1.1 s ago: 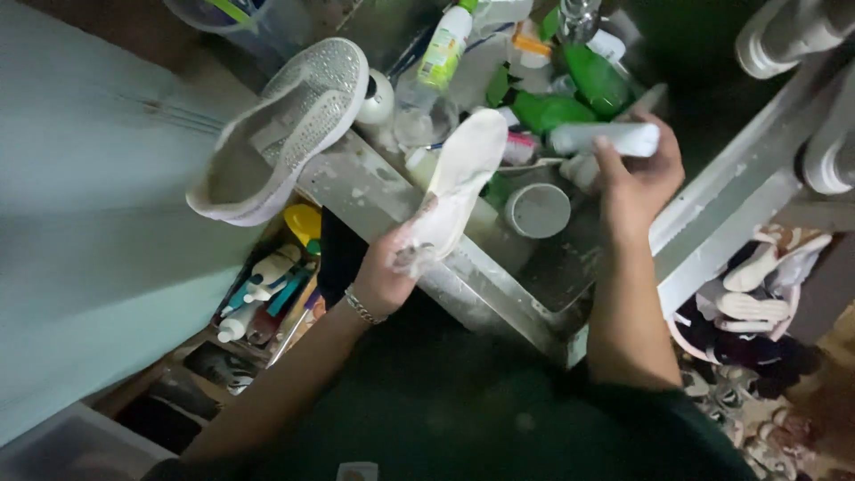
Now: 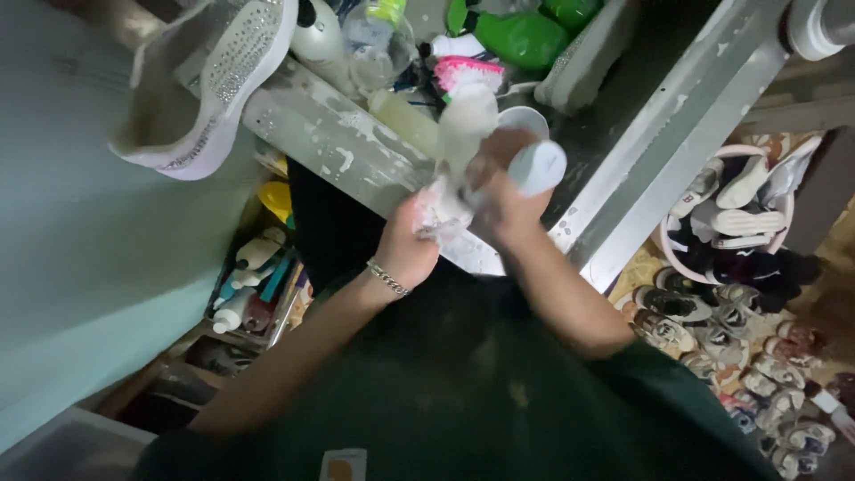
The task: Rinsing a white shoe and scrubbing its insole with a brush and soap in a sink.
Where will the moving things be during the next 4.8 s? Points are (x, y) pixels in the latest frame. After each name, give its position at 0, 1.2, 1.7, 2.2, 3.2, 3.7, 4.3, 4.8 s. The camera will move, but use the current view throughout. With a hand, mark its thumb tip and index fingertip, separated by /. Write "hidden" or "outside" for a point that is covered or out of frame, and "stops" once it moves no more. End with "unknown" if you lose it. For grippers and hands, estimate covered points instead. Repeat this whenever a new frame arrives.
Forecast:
white insole: (458, 158) (467, 154) (467, 152) (463, 156) (462, 160) (463, 156) (403, 122) (415, 121)
small white soap bottle: (524, 175) (505, 194) (493, 203) (510, 189) (514, 144) (483, 187) outside outside
pink scrub brush: (469, 73) (469, 73) (469, 73) (469, 73) (469, 73) (469, 73) (470, 75) (495, 33)
left hand: (437, 229)/(446, 186) (455, 217)/(464, 180) (445, 225)/(451, 182) (451, 224)/(460, 185) (466, 223)/(461, 180) (460, 230)/(457, 193) (421, 192)/(407, 161) (400, 194)/(399, 160)
right hand: (471, 163)/(494, 143) (473, 169)/(504, 143) (460, 179)/(502, 153) (474, 161)/(500, 143) (476, 158)/(487, 136) (444, 193)/(456, 188) (483, 73)/(482, 63) (491, 57)/(524, 21)

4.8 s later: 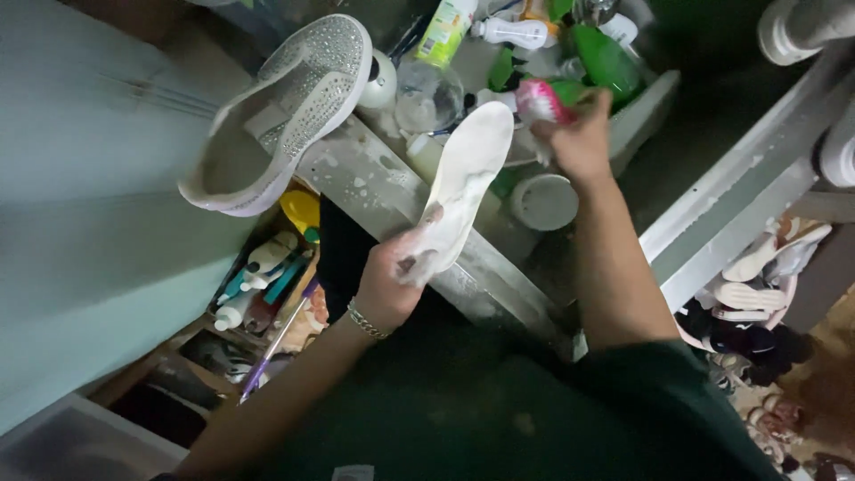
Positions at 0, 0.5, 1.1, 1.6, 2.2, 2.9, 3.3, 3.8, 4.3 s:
white insole: (461, 190) (483, 229) (496, 230) (493, 236) (498, 239) (502, 248) (487, 267) stops
pink scrub brush: (542, 104) (512, 265) (495, 297) (501, 299) (497, 299) (467, 299) (530, 258) (540, 257) (522, 261)
left hand: (436, 256)/(440, 222) (476, 293)/(475, 250) (469, 291)/(476, 235) (467, 294)/(480, 241) (455, 314)/(473, 251) (449, 298)/(461, 271) (448, 299)/(454, 265) (425, 313)/(447, 272) (450, 311)/(450, 276)
right hand: (536, 128)/(572, 100) (505, 282)/(521, 246) (502, 307)/(511, 276) (489, 308)/(509, 286) (490, 318)/(503, 295) (477, 305)/(488, 277) (495, 289)/(516, 256) (505, 289)/(522, 259) (502, 289)/(519, 261)

